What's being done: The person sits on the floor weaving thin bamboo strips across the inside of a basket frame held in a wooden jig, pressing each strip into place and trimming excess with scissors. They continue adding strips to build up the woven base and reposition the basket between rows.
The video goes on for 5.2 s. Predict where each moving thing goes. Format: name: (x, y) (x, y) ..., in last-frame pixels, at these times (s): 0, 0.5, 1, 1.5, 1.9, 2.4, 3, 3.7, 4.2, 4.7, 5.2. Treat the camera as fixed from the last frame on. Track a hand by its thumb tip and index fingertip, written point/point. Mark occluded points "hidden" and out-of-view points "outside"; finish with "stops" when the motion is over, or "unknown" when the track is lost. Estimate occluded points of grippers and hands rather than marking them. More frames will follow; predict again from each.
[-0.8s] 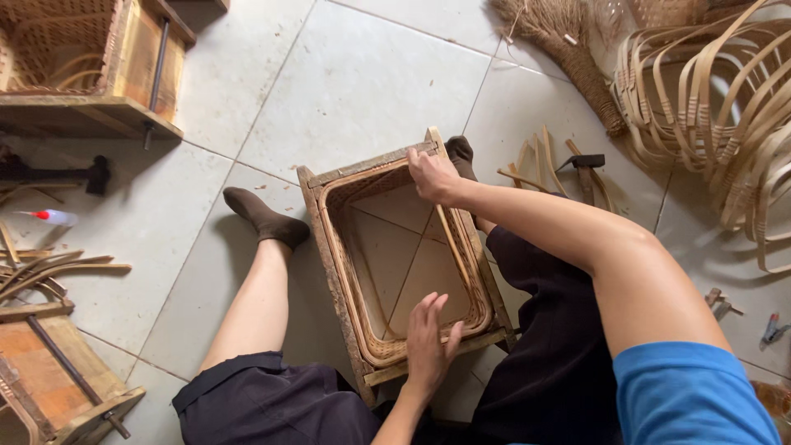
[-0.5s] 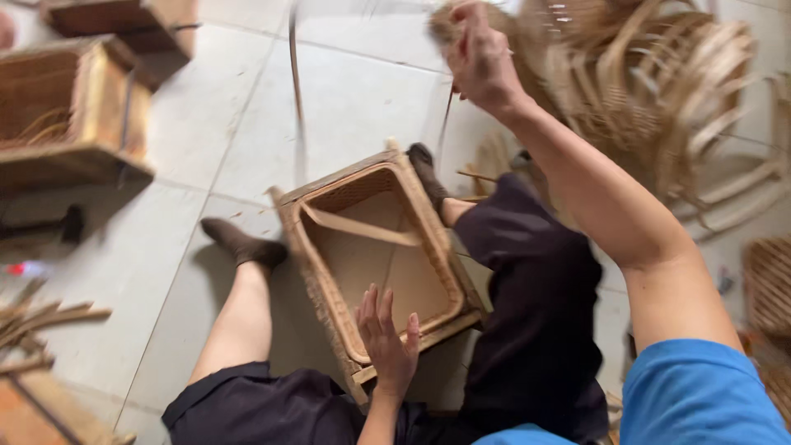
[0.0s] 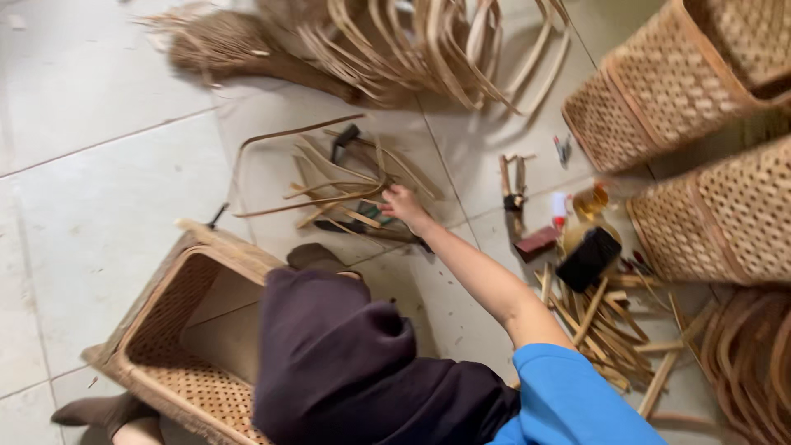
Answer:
wooden jig holding a woven basket: (198, 340) (198, 340) (198, 340) (237, 337) (236, 343) (237, 331) (242, 331) (247, 331) (247, 333) (238, 336) (245, 340)
thin rectangular bamboo hoop: (309, 167) (325, 165) stops
small black socket wrench: hidden (406, 225) (366, 221) (294, 214) (281, 246) (292, 225) (306, 200) (302, 199) (306, 194) (299, 204) (277, 221)
left hand: (345, 385)/(329, 362) (315, 395)/(298, 377) (144, 398)/(125, 394) (168, 371)/(186, 378) (178, 374)/(196, 384) (191, 352)/(206, 364) (198, 332)/(213, 347) (200, 325)/(217, 340) (197, 324)/(216, 340) (194, 327)/(181, 343) (167, 366)/(158, 379)
right hand: (376, 182)/(380, 176) (402, 232)/(408, 215) (361, 230)/(360, 217) (281, 235)/(279, 229) (283, 255)/(284, 247) (284, 251)/(286, 242) (282, 239)/(282, 235) (285, 231)/(273, 209) (275, 227)/(275, 219) (297, 213)/(281, 201) (245, 225)/(243, 224)

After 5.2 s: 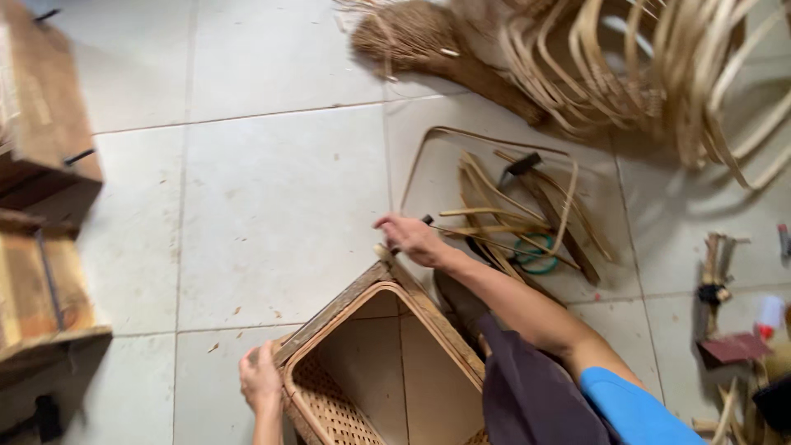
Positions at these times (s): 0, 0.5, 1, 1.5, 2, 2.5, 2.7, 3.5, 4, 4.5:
wooden jig holding a woven basket: (386, 371) (357, 370) (359, 372) (362, 375) (356, 375) (353, 378) (354, 376) (358, 376) (371, 375) (386, 374)
small black socket wrench: (414, 232) (412, 228) (416, 228) (412, 231) (408, 227) (410, 230) (413, 230) (415, 225) (410, 234) (332, 286)
left hand: (268, 343)/(254, 350) (249, 349)/(239, 355) (250, 350)/(241, 357) (249, 351)/(245, 355) (246, 352)/(242, 358) (245, 353)/(240, 357) (245, 355)/(240, 359) (247, 351)/(239, 356) (254, 348)/(247, 349) (263, 348)/(263, 340)
right hand: (383, 230)/(377, 226) (372, 243)/(371, 244) (373, 240)/(372, 241) (384, 254)/(368, 235) (374, 238)/(367, 227) (375, 233)/(370, 233) (376, 234)/(372, 239) (376, 235)/(371, 236) (388, 243)/(389, 238) (330, 296)/(314, 286)

